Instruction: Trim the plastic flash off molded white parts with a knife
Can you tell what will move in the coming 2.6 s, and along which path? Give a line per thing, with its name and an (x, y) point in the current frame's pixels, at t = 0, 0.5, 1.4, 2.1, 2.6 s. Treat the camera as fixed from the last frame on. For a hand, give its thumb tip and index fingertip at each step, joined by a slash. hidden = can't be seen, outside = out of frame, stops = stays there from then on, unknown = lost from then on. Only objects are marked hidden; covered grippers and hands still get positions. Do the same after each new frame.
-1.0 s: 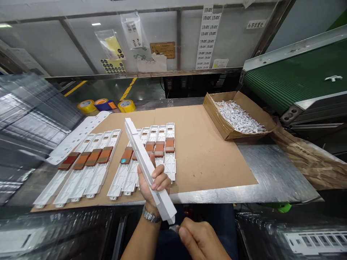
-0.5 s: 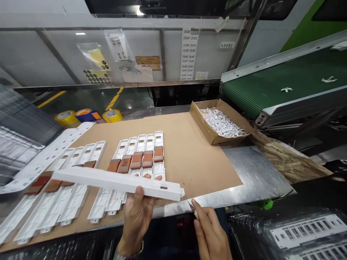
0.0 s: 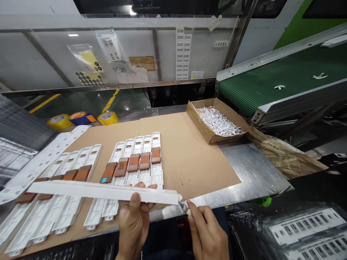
long white molded plastic part: (106, 192) (101, 194) (102, 196) (128, 187) (112, 211)
small trimming knife: (185, 209) (185, 208) (186, 207) (203, 194) (221, 203)
left hand: (139, 191)/(135, 183) (138, 193)/(134, 188) (139, 192)/(135, 188) (143, 193)/(141, 183) (124, 196)/(139, 185)
right hand: (191, 219)/(187, 201) (191, 218)/(187, 201) (193, 216)/(189, 200) (205, 204)/(201, 190) (205, 202)/(203, 203)

